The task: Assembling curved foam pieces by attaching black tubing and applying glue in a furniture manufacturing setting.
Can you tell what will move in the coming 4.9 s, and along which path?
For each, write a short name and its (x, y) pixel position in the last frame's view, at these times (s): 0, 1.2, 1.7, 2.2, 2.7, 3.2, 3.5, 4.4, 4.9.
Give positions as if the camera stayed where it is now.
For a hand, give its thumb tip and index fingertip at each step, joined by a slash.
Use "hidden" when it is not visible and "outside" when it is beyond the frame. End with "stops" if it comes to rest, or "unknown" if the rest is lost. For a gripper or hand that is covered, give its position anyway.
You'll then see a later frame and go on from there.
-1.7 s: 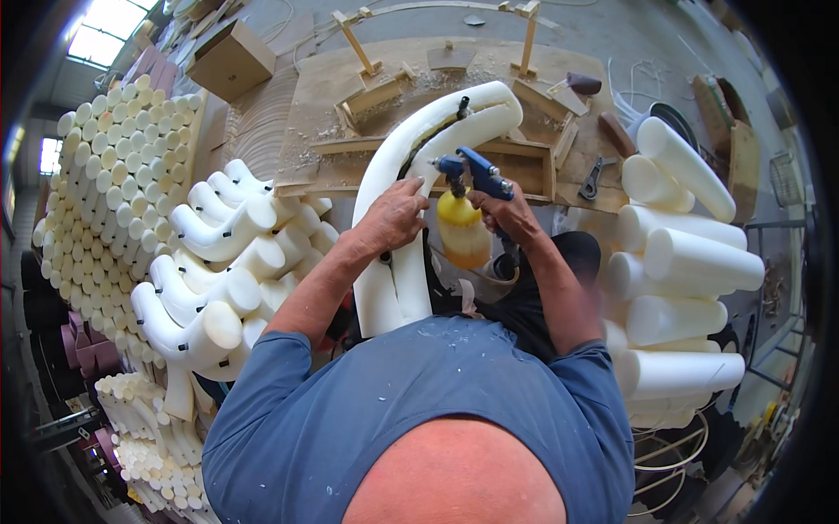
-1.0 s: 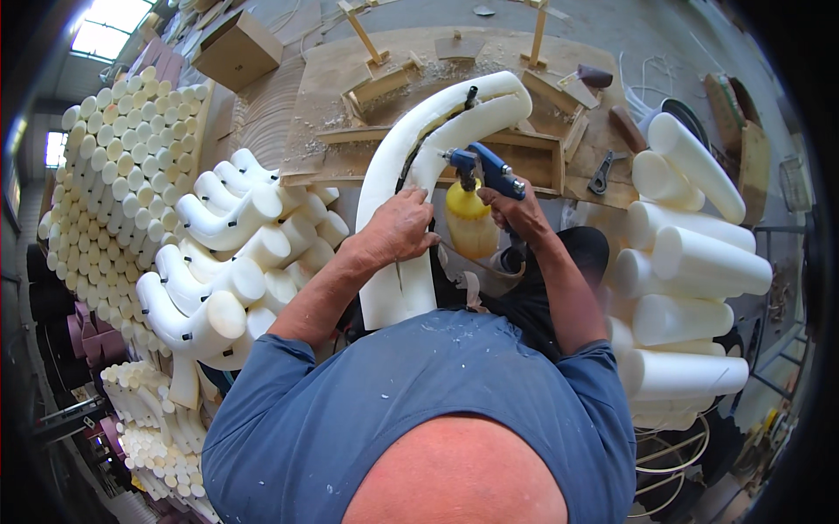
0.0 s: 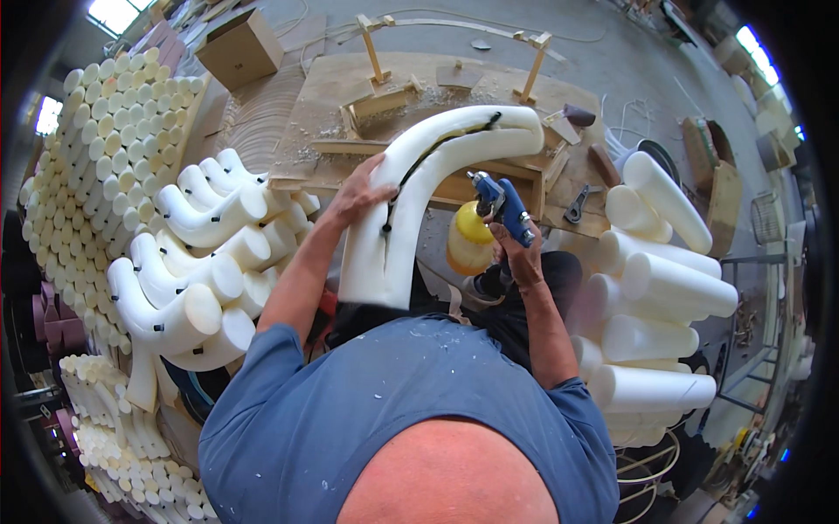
curved white foam piece with black tubing in its slit: (426, 151) (421, 150) (420, 151) (419, 151) (420, 151) (418, 152) (420, 157) (444, 155) (446, 154)
blue glue spray gun with yellow bottle: (486, 217) (463, 202) (459, 198) (458, 199) (459, 201) (459, 204) (472, 201) (465, 213) (448, 219)
left hand: (397, 190)/(384, 158) (416, 214)/(421, 209) (414, 217)/(421, 212) (413, 217)/(422, 211) (414, 218)/(422, 213) (416, 222)/(422, 211) (401, 276)/(399, 242) (410, 221)/(415, 198) (406, 225)/(416, 209)
right hand: (490, 224)/(494, 216) (460, 200)/(465, 197) (456, 192)/(459, 191) (454, 195)/(456, 190) (454, 197)/(461, 200) (457, 203)/(456, 192) (475, 202)/(476, 186) (465, 215)/(468, 203) (446, 217)/(447, 200)

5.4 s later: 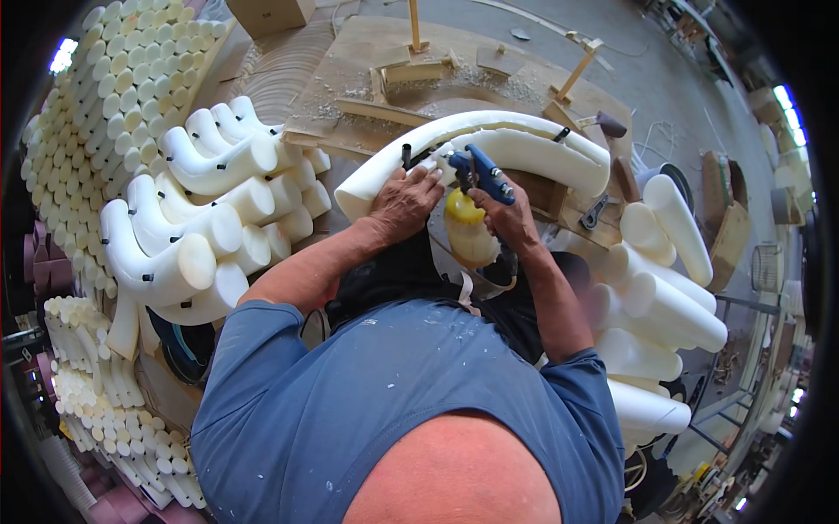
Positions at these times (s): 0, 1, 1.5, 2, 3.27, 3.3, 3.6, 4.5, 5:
blue glue spray gun with yellow bottle: (475, 198) (468, 202) (473, 196) (471, 199) (458, 198) (456, 199) (451, 202) (453, 190) (443, 193)
left hand: (428, 199)/(435, 188) (427, 201)/(434, 191) (428, 203)/(432, 196) (419, 218)/(424, 205) (421, 201)/(424, 195) (420, 201)/(425, 194) (419, 202)/(424, 192) (401, 202)/(406, 173) (401, 194)/(409, 181)
right hand: (472, 192)/(474, 182) (466, 192)/(467, 185) (474, 190)/(475, 186) (470, 195)/(471, 186) (457, 193)/(463, 189) (455, 195)/(461, 191) (450, 199)/(456, 192) (449, 188)/(457, 186) (438, 187)/(449, 188)

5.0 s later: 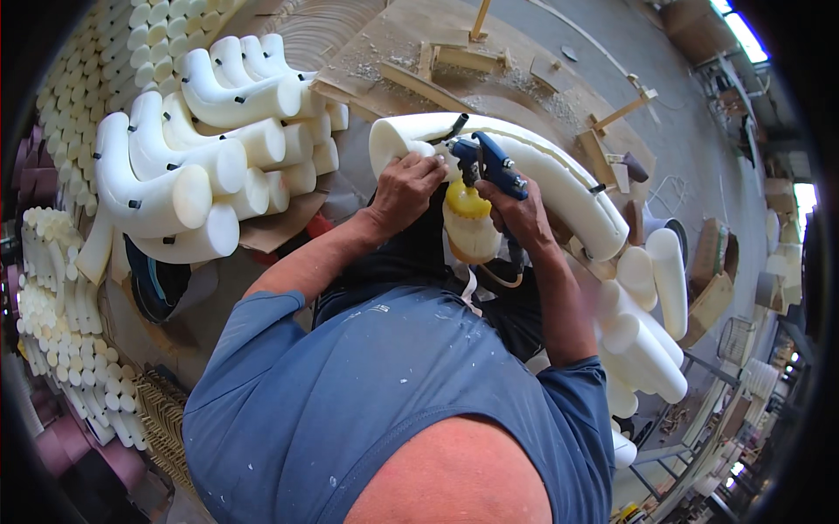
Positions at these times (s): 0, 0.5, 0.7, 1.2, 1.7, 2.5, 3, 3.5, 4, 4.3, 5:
blue glue spray gun with yellow bottle: (480, 190) (480, 192) (478, 192) (471, 190) (470, 190) (507, 214) (478, 232) (492, 261) hidden hidden hidden
left hand: (432, 177)/(444, 166) (431, 178)/(444, 167) (431, 179)/(444, 168) (432, 182)/(442, 173) (434, 185)/(441, 175) (431, 176)/(438, 144) (421, 134)/(418, 110) (388, 141)/(388, 125) (401, 154)/(401, 141) (414, 149)/(407, 126) (434, 201)/(420, 155)
right hand: (478, 183)/(487, 187) (479, 184)/(488, 190) (478, 184)/(486, 191) (471, 182)/(481, 191) (469, 180)/(479, 191) (511, 226)/(513, 219) (479, 231)/(482, 230) (508, 242)/(515, 244) (499, 249)/(505, 246) (508, 232)/(498, 227) (492, 172)/(495, 168)

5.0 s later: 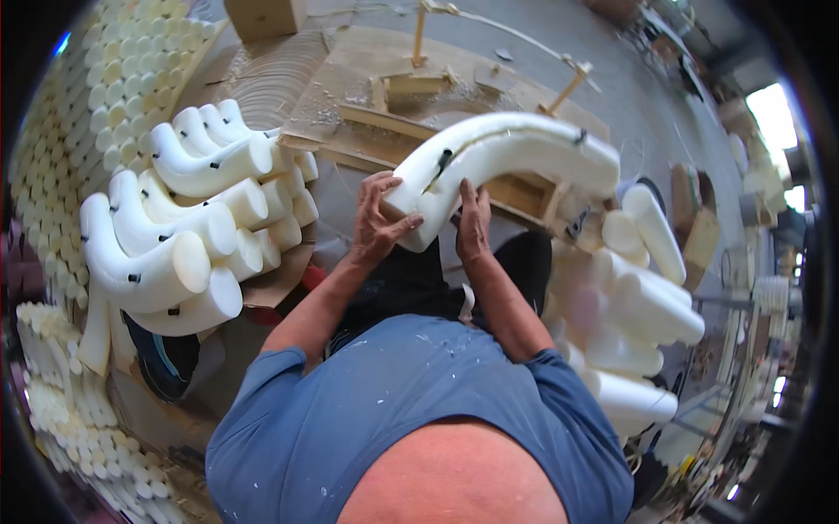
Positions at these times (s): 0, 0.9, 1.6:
curved white foam piece with black tubing in its slit: (488, 141) (516, 142) (517, 149)
left hand: (421, 219)/(398, 181) (481, 221)/(443, 176) (486, 253)/(474, 200)
right hand: (464, 181)/(466, 177) (488, 213)/(492, 202) (489, 205)/(499, 202)

